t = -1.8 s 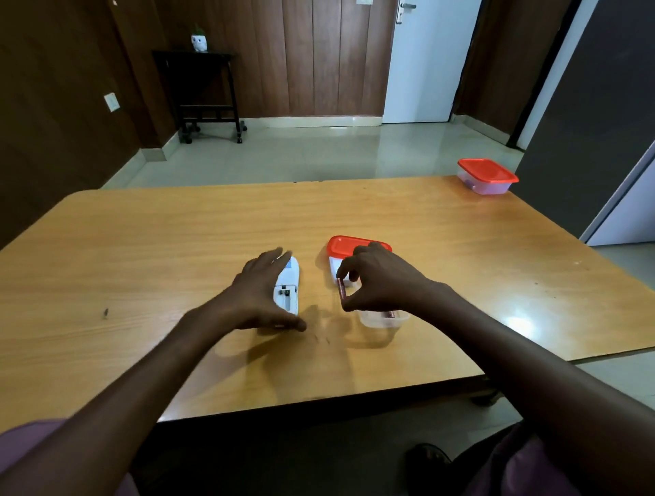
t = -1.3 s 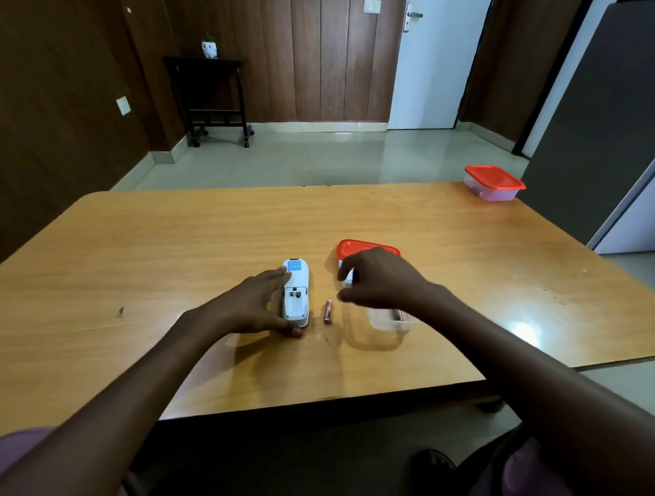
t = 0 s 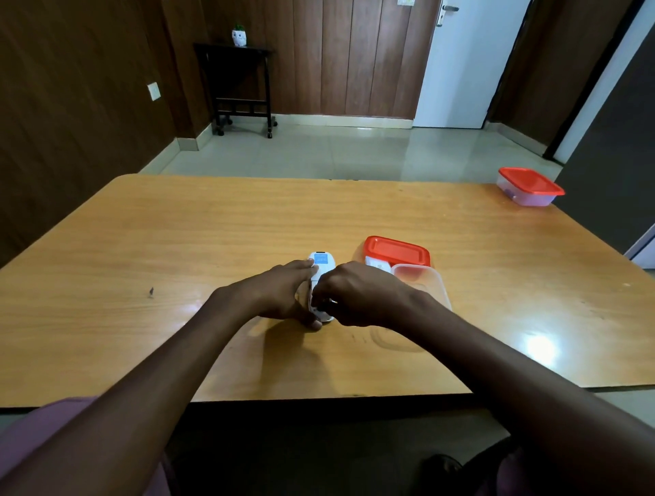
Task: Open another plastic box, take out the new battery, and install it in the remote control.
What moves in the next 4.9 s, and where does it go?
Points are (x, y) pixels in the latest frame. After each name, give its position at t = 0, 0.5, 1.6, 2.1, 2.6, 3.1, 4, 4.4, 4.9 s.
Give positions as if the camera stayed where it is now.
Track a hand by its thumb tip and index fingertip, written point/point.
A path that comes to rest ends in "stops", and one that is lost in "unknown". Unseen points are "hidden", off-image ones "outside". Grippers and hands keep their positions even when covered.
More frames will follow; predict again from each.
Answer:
small red battery: (388, 316) (388, 316) hidden (329, 286) (320, 294) stops
right hand: (331, 299)/(326, 309) (341, 286)/(322, 297) (388, 327)/(382, 302) (329, 296)/(322, 273) (327, 285)/(318, 280) (334, 288)/(313, 293) (343, 288)/(315, 291) (371, 275)/(374, 274) (369, 277)/(371, 271)

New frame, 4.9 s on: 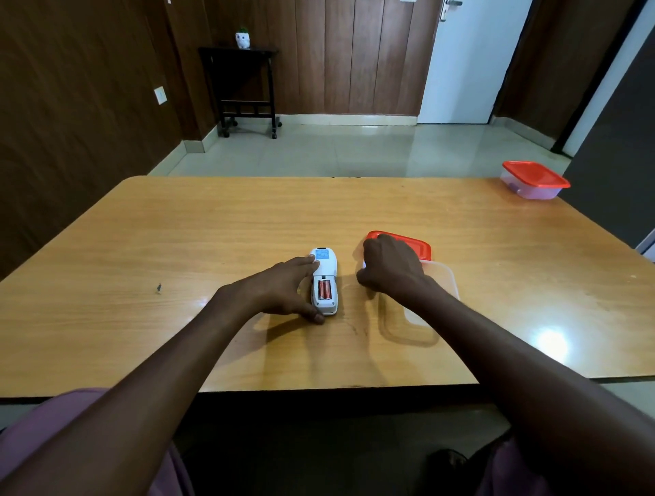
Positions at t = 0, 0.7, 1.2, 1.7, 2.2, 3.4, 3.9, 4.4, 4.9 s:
white remote control: (324, 280) (324, 281) (323, 280) (322, 277) (322, 273) (322, 251) (348, 271) (344, 258) (328, 255)
white battery cover: hidden (344, 260) (327, 291) (315, 292) (327, 281) (330, 274) (348, 297) (342, 282) hidden
left hand: (324, 319)/(316, 259) (325, 320)/(317, 259) (306, 292)/(313, 283) (303, 281)/(312, 281) (313, 275)/(320, 273) (330, 258)/(328, 241) (352, 277)/(356, 260) (333, 247)/(351, 250) (324, 251)/(330, 243)
right hand: (370, 272)/(372, 266) (340, 269)/(360, 268) (316, 292)/(331, 270) (312, 289)/(317, 282) (312, 282)/(321, 265) (322, 304)/(328, 236) (338, 332)/(331, 244) (325, 318)/(337, 230) (319, 284)/(338, 220)

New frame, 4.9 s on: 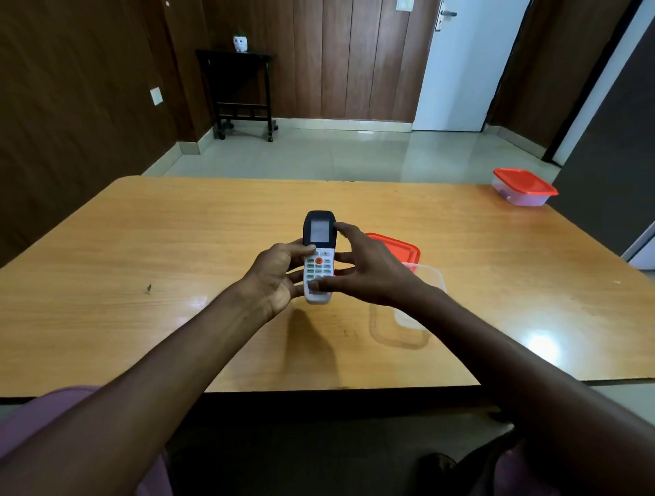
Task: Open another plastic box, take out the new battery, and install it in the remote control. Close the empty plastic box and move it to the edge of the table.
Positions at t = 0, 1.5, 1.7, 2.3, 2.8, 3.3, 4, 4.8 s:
white remote control: (319, 257) (355, 238) stops
red plastic lid: (394, 250) (394, 250) (394, 250) (395, 227) (375, 238) (421, 280) (357, 298) (337, 316)
clear plastic box: (420, 295) (420, 295) (420, 295) (420, 295) (420, 295) (420, 295) (347, 310) (339, 323)
left hand: (315, 253)/(322, 245) (313, 288)/(311, 281) (314, 287)/(311, 279) (314, 288)/(315, 278) (361, 258)/(366, 245) (378, 290)/(373, 274) (321, 296)/(323, 282) (317, 292)/(316, 289)
right hand: (310, 285)/(330, 222) (350, 239)/(364, 234) (367, 227)/(388, 232) (391, 247)/(414, 215) (375, 241)/(373, 248) (415, 257)/(420, 272) (375, 292)/(367, 287) (356, 288)/(357, 290)

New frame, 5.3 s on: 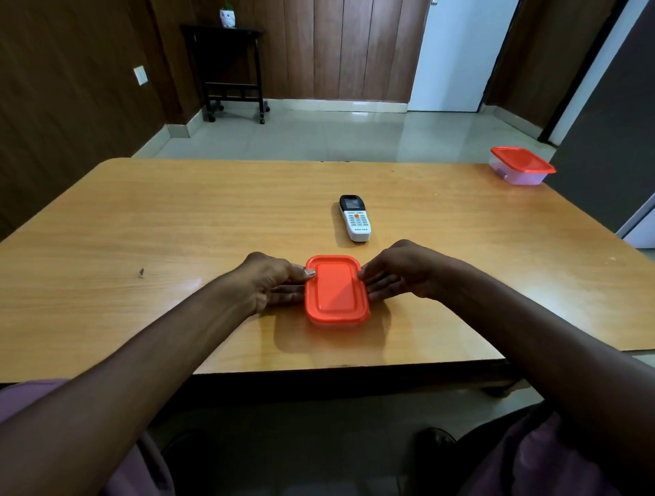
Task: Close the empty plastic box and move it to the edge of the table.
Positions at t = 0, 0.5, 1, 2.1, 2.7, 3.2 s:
red plastic lid: (336, 288) (337, 285) (335, 282) (329, 276) (309, 273) (59, 278)
clear plastic box: (337, 300) (338, 295) (337, 293) (334, 287) (318, 281) (142, 280)
left hand: (316, 279)/(309, 276) (313, 281)/(311, 277) (312, 286)/(308, 278) (321, 311)/(311, 256) (300, 304)/(297, 253) (95, 273)/(106, 269)
right hand: (363, 279)/(362, 282) (359, 285)/(362, 287) (358, 285)/(361, 286) (353, 307)/(352, 294) (335, 293)/(338, 260) (163, 274)/(171, 271)

